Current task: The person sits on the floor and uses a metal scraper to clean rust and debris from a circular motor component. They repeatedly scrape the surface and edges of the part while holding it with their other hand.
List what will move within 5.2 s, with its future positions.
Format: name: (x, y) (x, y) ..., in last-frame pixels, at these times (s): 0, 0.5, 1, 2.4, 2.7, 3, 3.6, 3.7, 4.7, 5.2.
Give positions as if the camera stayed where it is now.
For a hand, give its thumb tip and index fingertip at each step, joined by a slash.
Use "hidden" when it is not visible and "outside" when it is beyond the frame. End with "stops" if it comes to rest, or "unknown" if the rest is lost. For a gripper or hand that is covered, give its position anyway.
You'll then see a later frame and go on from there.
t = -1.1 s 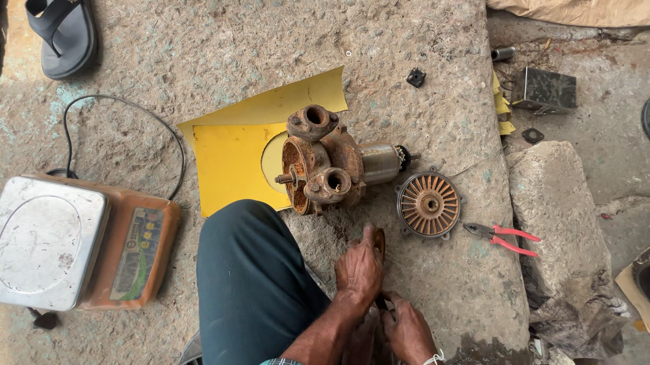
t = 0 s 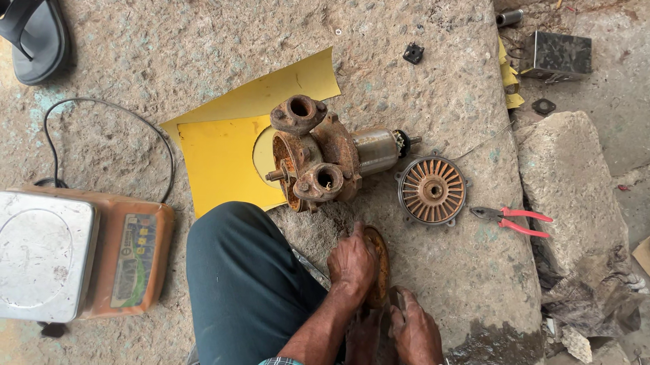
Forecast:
flat metal scraper: (394, 299) (391, 287) (391, 282) (390, 281) (392, 283) (393, 278) (386, 282) hidden hidden hidden
right hand: (394, 310)/(402, 288) (396, 294)/(396, 272) (401, 294)/(394, 270) (393, 283)/(399, 284) (392, 287)/(397, 286) (394, 286)/(393, 280) (387, 274)/(391, 283) (384, 272)/(390, 282) (385, 267)/(389, 266) (389, 276)/(381, 269)

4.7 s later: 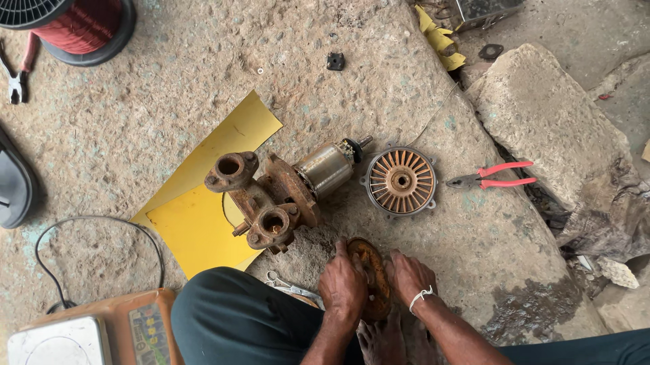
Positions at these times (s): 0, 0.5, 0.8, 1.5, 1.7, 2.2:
right hand: (392, 269)/(397, 266) (403, 274)/(394, 270) (403, 273)/(395, 269) (402, 272)/(393, 264) (398, 277)/(388, 264) (396, 286)/(382, 263)

